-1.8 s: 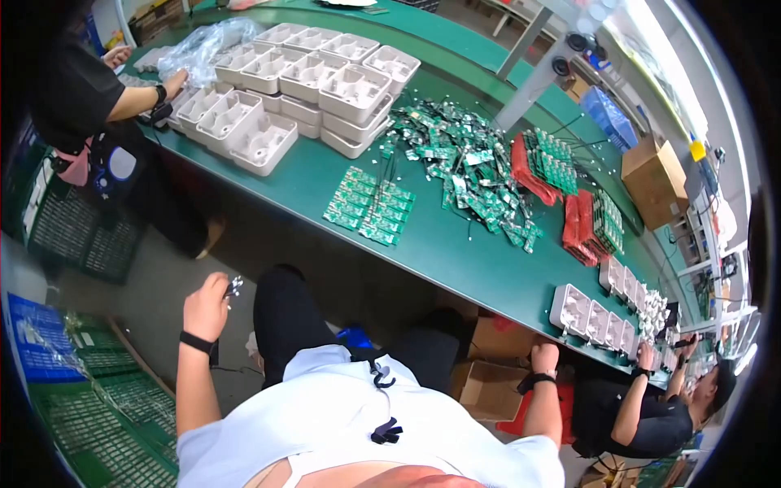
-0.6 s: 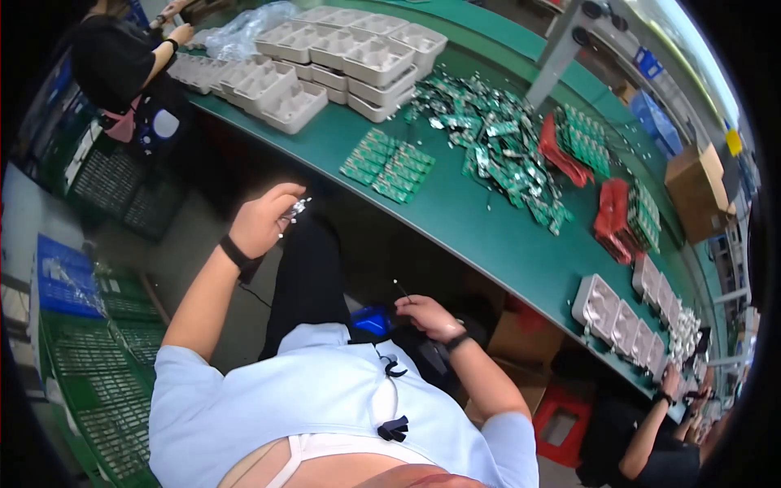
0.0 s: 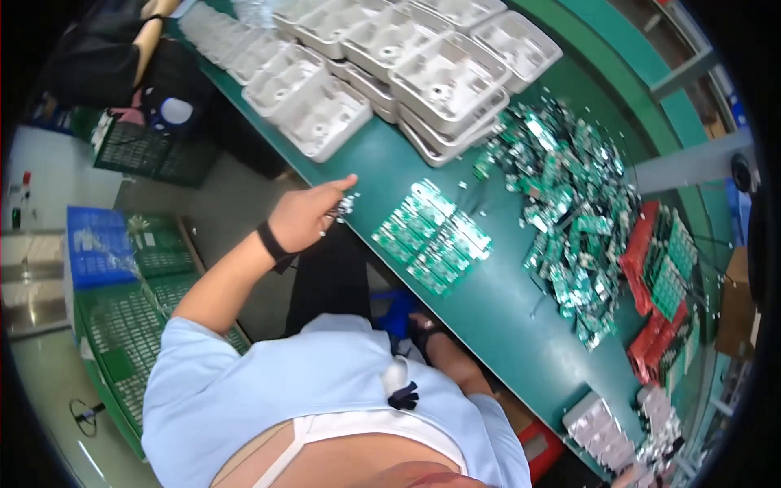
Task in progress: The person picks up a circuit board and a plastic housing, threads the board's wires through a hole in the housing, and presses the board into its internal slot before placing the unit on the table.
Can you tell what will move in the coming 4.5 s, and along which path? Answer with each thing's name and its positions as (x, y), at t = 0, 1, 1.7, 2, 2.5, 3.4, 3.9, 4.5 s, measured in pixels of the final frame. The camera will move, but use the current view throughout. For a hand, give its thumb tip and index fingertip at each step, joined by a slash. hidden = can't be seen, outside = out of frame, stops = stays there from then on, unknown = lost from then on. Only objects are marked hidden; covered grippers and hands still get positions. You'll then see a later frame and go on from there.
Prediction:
bundle of black wires with white connectors: (342, 209) (363, 280) (417, 270) (439, 267) (379, 246) (435, 310) (443, 323) (444, 327)
green multi-board circuit panel: (431, 238) (431, 238) (431, 238) (431, 238) (431, 238) (487, 294) (496, 306) (495, 305)
black wire with white connectors: hidden (559, 335) (522, 274) (514, 263) (507, 315) (509, 353) (554, 275) (533, 272)
left hand: (321, 210)/(352, 185) (373, 285)/(386, 265) (428, 291)/(432, 278) (441, 286)/(441, 275) (379, 248)/(388, 233) (432, 299)/(445, 295) (442, 304)/(456, 300) (439, 306)/(455, 301)
right hand: (381, 309)/(376, 317) (518, 344)/(507, 327) (526, 285)/(509, 267) (501, 276)/(487, 258) (466, 289)/(471, 283) (478, 311)/(482, 312) (517, 264)/(521, 264) (516, 264)/(520, 260)

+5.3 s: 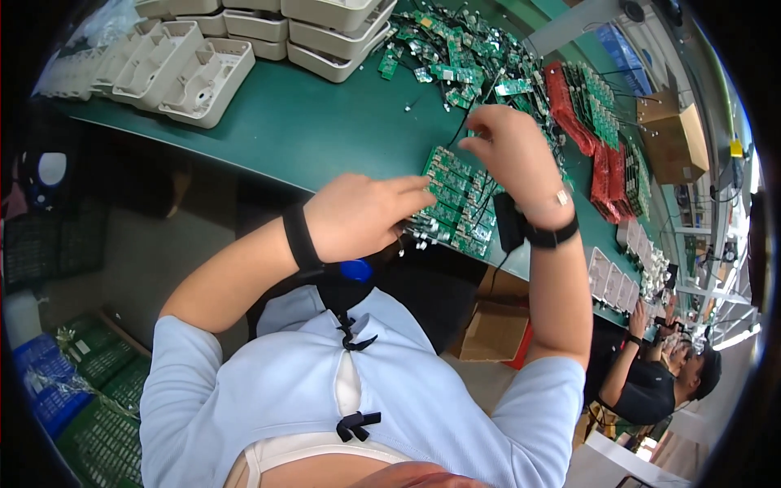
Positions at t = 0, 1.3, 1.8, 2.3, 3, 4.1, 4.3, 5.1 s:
bundle of black wires with white connectors: (412, 229) (347, 125) (409, 261) (410, 258) (400, 218) (406, 271) (407, 272) (396, 262)
black wire with white connectors: hidden (491, 192) (484, 171) (467, 136) (453, 145) stops
black wire with white connectors: hidden hidden hidden hidden hidden (474, 204) (468, 207) (448, 172)
left hand: (397, 217)/(428, 202) (363, 151)/(366, 149) (394, 251)/(393, 242) (390, 247)/(388, 240) (388, 222)/(419, 203) (381, 254)/(378, 250) (385, 254)/(380, 251) (374, 246)/(378, 243)
right hand: (471, 154)/(472, 138) (479, 188)/(481, 184) (448, 172)/(451, 168) (448, 164)/(451, 156) (442, 230)/(453, 218) (444, 188)/(446, 183) (445, 189)/(447, 184) (455, 206)/(458, 197)

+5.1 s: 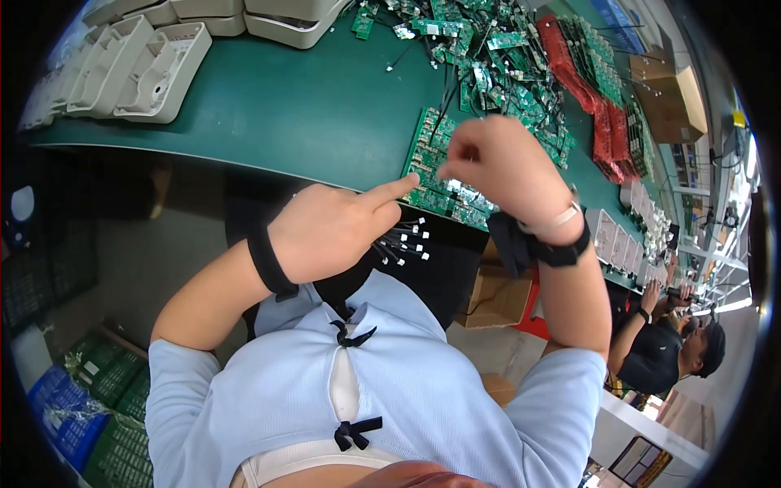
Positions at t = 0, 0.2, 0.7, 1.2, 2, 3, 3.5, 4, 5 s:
bundle of black wires with white connectors: (393, 240) (393, 244) (379, 216) (375, 211) (396, 260) (386, 212) (303, 200) (380, 262) (380, 252)
green multi-board circuit panel: (449, 171) (459, 162) (456, 158) (456, 158) (448, 160) (457, 162) (457, 162) (457, 157) (452, 155)
black wire with white connectors: hidden hidden (417, 211) (402, 206) (464, 191) (432, 147) (432, 147) (432, 147) hidden
black wire with white connectors: hidden hidden hidden hidden hidden hidden (400, 248) (442, 241) (436, 203)
left hand: (367, 225)/(371, 222) (364, 225)/(373, 219) (366, 218)/(382, 207) (363, 210)/(368, 196) (380, 239)/(372, 233) (382, 214)/(400, 198) (334, 193)/(355, 166) (381, 238)/(396, 208) (382, 229)/(400, 200)
right hand: (455, 173)/(457, 163) (432, 226)/(428, 216) (435, 221)/(431, 210) (430, 217)/(426, 206) (437, 178)/(440, 171) (427, 224)/(435, 212) (443, 222)/(442, 214) (431, 194)/(431, 189) (443, 189)/(443, 177)

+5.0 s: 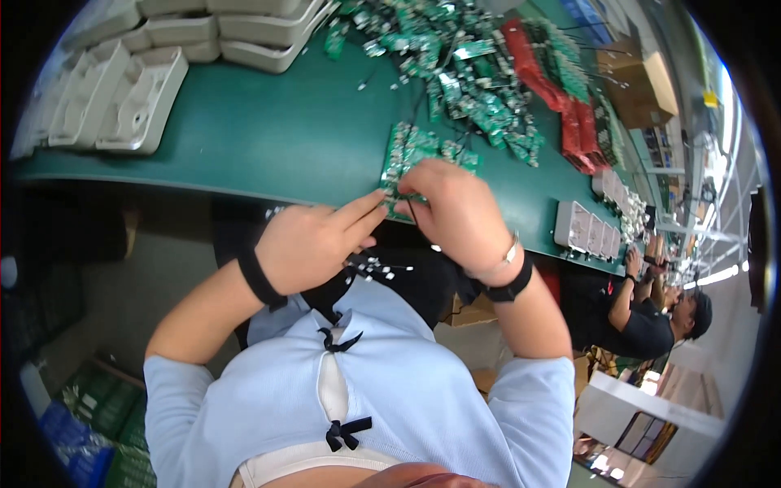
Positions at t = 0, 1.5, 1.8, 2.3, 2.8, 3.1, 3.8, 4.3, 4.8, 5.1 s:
bundle of black wires with white connectors: (364, 265) (448, 153) (485, 139) (631, 138) hidden hidden hidden hidden hidden hidden
green multi-board circuit panel: (425, 165) (577, 61) stops
white plastic housing: (88, 95) (88, 95) (88, 95) (88, 95) (88, 95) (88, 95) (123, 152) (366, 173) (394, 173) (395, 172)
left hand: (364, 243)/(378, 214) (472, 85)/(490, 110) (532, 123)/(521, 105) (428, 252)/(447, 210) (117, 188)/(91, 172) (97, 148)/(70, 138) (122, 236)/(113, 229) (309, 229)/(319, 223) (341, 228)/(353, 217) (342, 229)/(360, 212)
right hand: (418, 200)/(417, 188) (557, 128)/(547, 108) (492, 180)/(476, 166) (631, 141)/(628, 148) (611, 130)/(616, 136) (618, 133)/(625, 140) (472, 151)/(480, 151) (494, 181)/(500, 181) (488, 126)/(495, 115) (463, 120)/(473, 115)

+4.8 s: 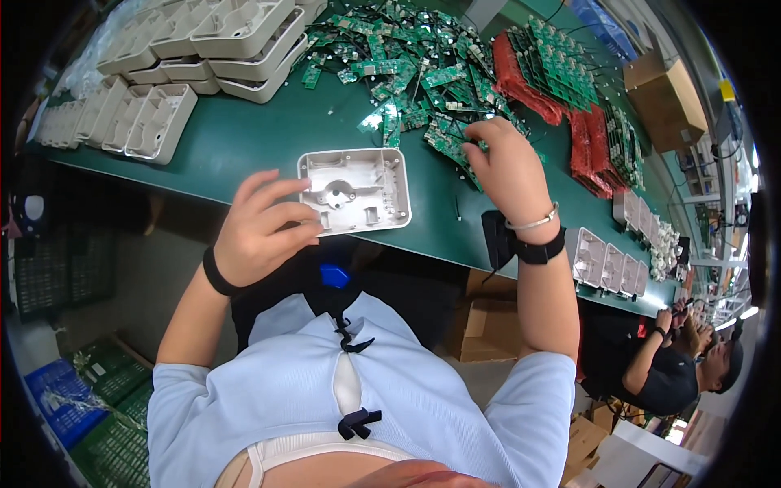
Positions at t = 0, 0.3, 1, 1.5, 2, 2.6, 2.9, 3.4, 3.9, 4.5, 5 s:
white plastic housing: (354, 190) (357, 190) (354, 192) (356, 194) (357, 197) (367, 199) (374, 200) (375, 202) (374, 205) (371, 201) (366, 198)
small green circuit board with wire: hidden hidden (441, 139) (462, 109) (514, 85) (514, 149) (464, 178) (443, 175) (413, 177) (412, 193) (386, 223)
left hand: (307, 240)/(313, 230) (311, 241)/(321, 226) (326, 249)/(305, 152) unknown
right hand: (466, 143)/(474, 131) (445, 140)/(456, 134) (453, 138)/(458, 134) (486, 100)/(495, 98) (544, 76)/(541, 87) (510, 149)/(505, 139) (407, 211)/(414, 198) (383, 213)/(389, 205) (375, 218)/(377, 212) (418, 197)/(424, 181) (394, 227)/(400, 216)

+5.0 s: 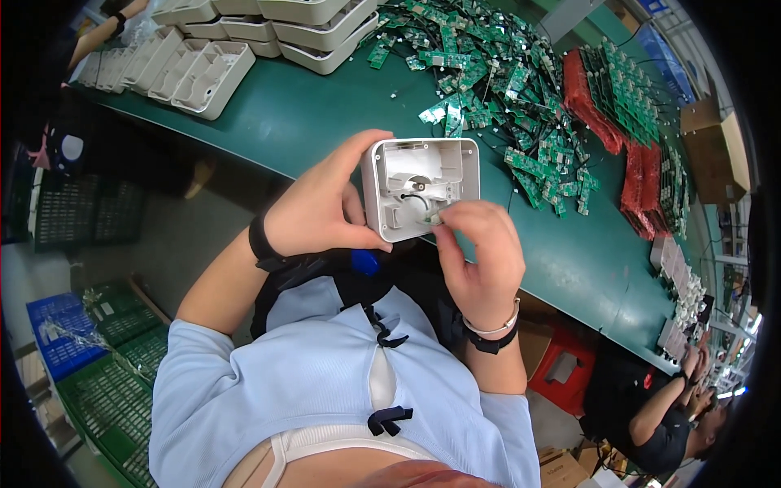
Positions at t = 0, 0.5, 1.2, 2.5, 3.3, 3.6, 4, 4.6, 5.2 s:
white plastic housing: (422, 189) (428, 192) (434, 186) (638, 303) (650, 304) stops
small green circuit board with wire: (436, 220) (424, 242) (418, 246) hidden hidden hidden hidden hidden hidden
white plastic housing: (214, 78) (214, 78) (214, 78) (209, 74) (352, 200) (391, 181) (406, 185) (458, 209) (464, 215)
white plastic housing: (178, 70) (178, 70) (178, 70) (176, 63) (334, 109) (372, 104) (377, 99) (373, 108) (373, 108)
small green circuit board with wire: hidden hidden hidden (576, 194) (576, 194) (579, 197) (575, 229) (563, 301) (493, 311)
left hand: (381, 248)/(386, 138) (379, 245)/(397, 139) (389, 240)/(408, 136) (201, 110)/(180, 81) (300, 252)/(294, 190) (345, 233)/(345, 175) (356, 231)/(362, 174) (398, 245)/(440, 184) (413, 254)/(451, 166)
right hand: (442, 225)/(452, 215) (433, 254)/(427, 238) (428, 253)/(430, 241) (626, 331)/(627, 322) (599, 244)/(605, 231) (579, 203)/(582, 196) (587, 266)/(585, 262) (520, 244)/(529, 236) (455, 231)/(463, 231)

